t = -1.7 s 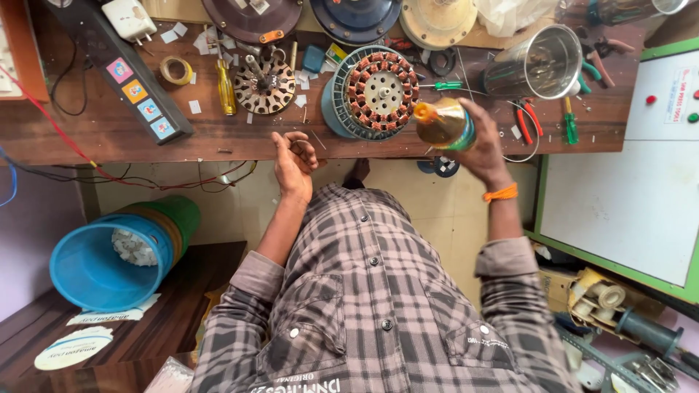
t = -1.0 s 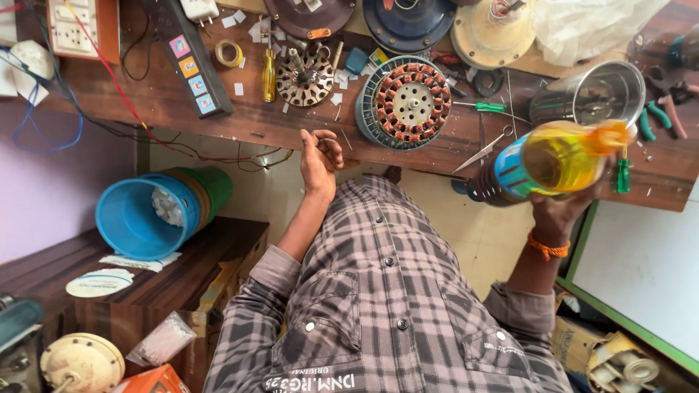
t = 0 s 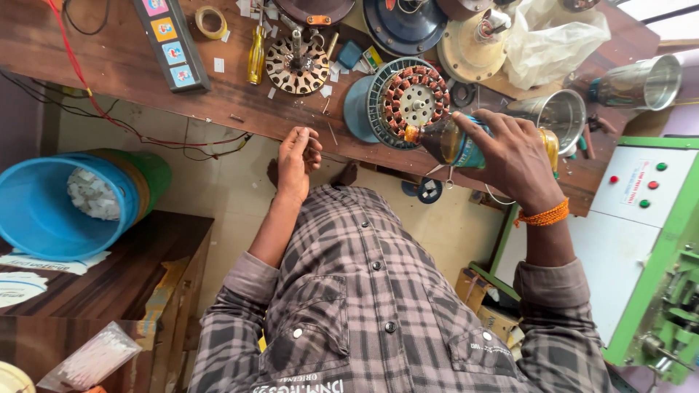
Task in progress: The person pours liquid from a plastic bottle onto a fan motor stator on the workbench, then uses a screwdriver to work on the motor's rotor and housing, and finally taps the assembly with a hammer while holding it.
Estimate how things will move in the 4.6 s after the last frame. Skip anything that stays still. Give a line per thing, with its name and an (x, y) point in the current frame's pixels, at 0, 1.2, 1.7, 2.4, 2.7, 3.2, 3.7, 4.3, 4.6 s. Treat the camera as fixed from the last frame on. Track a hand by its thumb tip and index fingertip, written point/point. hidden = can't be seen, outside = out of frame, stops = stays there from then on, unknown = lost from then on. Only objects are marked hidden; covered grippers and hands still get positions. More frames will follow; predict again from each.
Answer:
plastic bottle of amber liquid: (472, 143) (462, 160) (453, 159) stops
left hand: (305, 120)/(315, 130) (512, 129)/(518, 114) (504, 138)/(531, 126) (513, 130)/(525, 124) (508, 127)/(524, 119) (505, 113)/(516, 116) (506, 125)/(510, 132) (498, 125)/(507, 130) (523, 118)/(547, 97)
right hand: (457, 175)/(454, 113) (504, 198)/(525, 180) (540, 208)/(537, 203) (542, 215)/(537, 209) (540, 212)/(535, 207) (534, 202)/(529, 197) (529, 205)/(524, 199) stops

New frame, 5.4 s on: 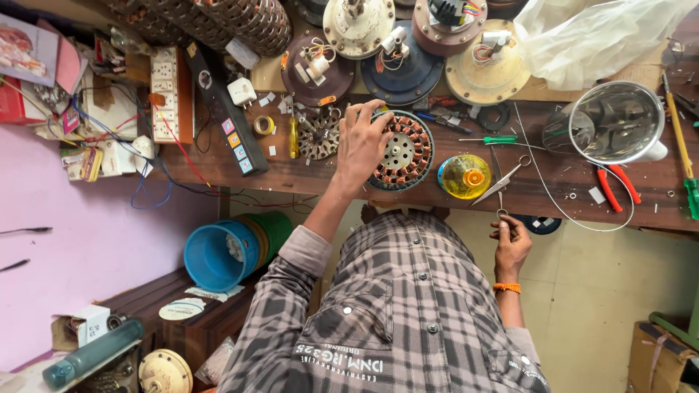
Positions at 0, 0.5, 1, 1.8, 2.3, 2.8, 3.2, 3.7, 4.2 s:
left hand: (392, 138)/(390, 116) (395, 134)/(393, 121) (391, 137)/(385, 115) (390, 134)/(376, 127) (398, 140)/(400, 113) (402, 136)/(405, 115) (399, 133)/(401, 127) (403, 135)/(417, 125) (406, 141)/(419, 121)

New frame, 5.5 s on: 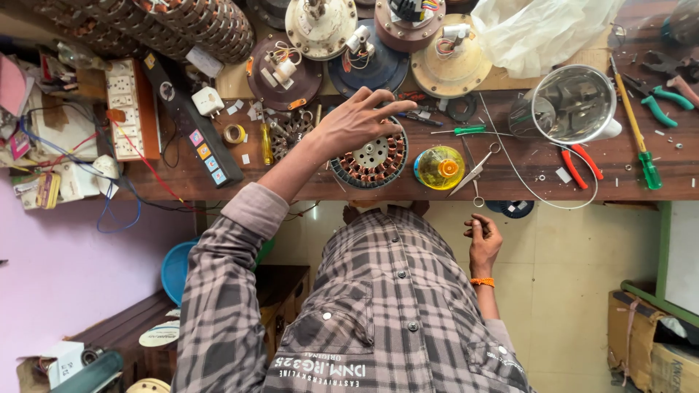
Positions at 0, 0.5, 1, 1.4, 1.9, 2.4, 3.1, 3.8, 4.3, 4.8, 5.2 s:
copper-wound fan stator with shaft: (369, 153) (369, 153) (369, 153) (388, 131) (396, 124) (402, 191) (446, 266) outside outside outside outside
left hand: (380, 132)/(398, 130) (366, 143)/(402, 130) (377, 146)/(377, 127) (395, 127)/(383, 123) (406, 118)/(397, 106) (501, 183)/(461, 182) (285, 221)/(288, 213) (369, 220)/(359, 202) (436, 220)/(429, 214) (456, 215)/(450, 215) (467, 208)/(461, 209)
right hand: (474, 208)/(471, 202) (481, 210)/(477, 204) (486, 194)/(478, 189) (511, 178)/(502, 171) (533, 166)/(522, 162) (554, 200)/(530, 175) (557, 363)/(541, 325) outside outside outside outside

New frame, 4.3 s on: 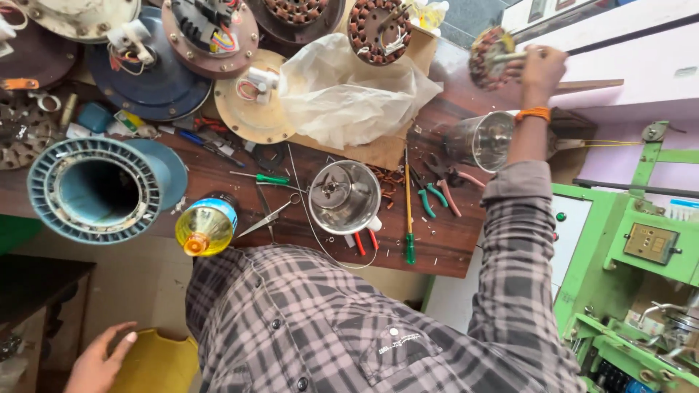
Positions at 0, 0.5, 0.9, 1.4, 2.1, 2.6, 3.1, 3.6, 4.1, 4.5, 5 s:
copper-wound fan stator with shaft: (494, 59) (464, 77) (463, 77) (443, 75) stops
left hand: (141, 322)/(142, 309) (174, 313)/(176, 307) (191, 305)/(192, 300) (184, 312)/(185, 309) (152, 302)/(152, 294) (83, 332)/(92, 326) (57, 309)/(63, 301) (60, 305)/(79, 299) (41, 264)/(67, 255) (77, 280)/(93, 273) (66, 255)/(70, 267)
right hand: (531, 26)/(521, 33) (493, 50)/(488, 61) (501, 47)/(501, 53) (557, 96)/(545, 98) outside outside outside (215, 332)/(202, 320) (195, 328)/(191, 313) (203, 315)/(200, 303) (220, 327)/(214, 315)

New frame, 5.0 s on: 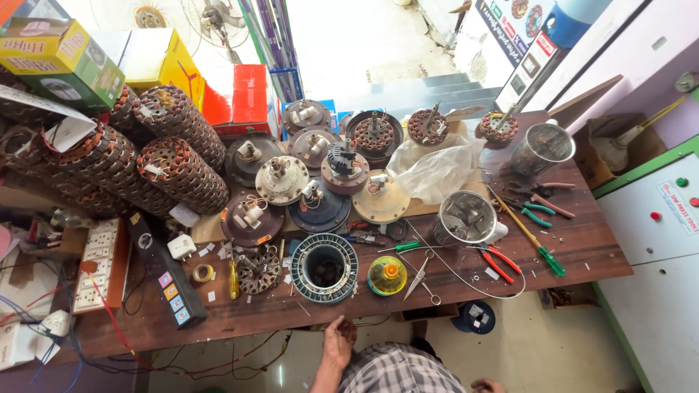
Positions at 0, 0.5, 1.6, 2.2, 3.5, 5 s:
left hand: (344, 301)/(348, 310) (342, 311)/(341, 306) (321, 310)/(300, 298) (253, 304)/(249, 296) (381, 326)/(379, 320) (333, 302)/(329, 298)
right hand: (462, 366)/(449, 360) (476, 365)/(463, 356) (487, 361)/(477, 356) (467, 348)/(455, 342) (538, 276)/(530, 270) (463, 298)/(455, 291)

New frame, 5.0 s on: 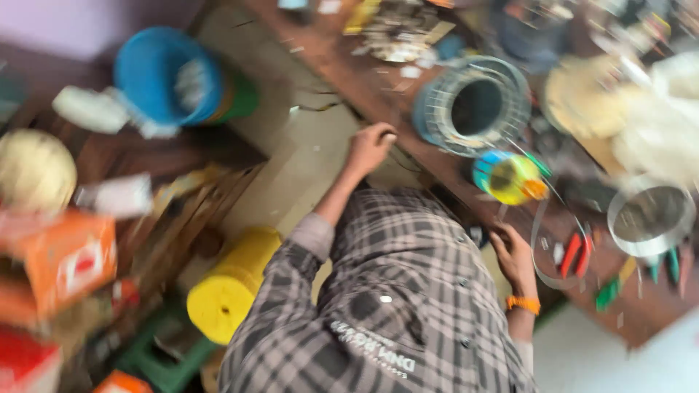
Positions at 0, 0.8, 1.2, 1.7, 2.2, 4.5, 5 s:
plastic bottle of amber liquid: (509, 178) (509, 178) (509, 178) (491, 177) (495, 174) hidden outside
small white bottle cap: hidden (364, 72) (429, 230) (517, 195) (508, 185) hidden hidden
left hand: (401, 127)/(401, 120) (382, 55)/(372, 50) (418, 238)/(451, 182) (479, 199)/(497, 133) (489, 196)/(499, 145) (534, 237)/(493, 199) (400, 251)/(363, 216)
right hand: (489, 231)/(490, 220) (458, 263)/(460, 254) (438, 269)/(448, 244) (510, 206)/(527, 190) (502, 196)/(513, 181) unknown

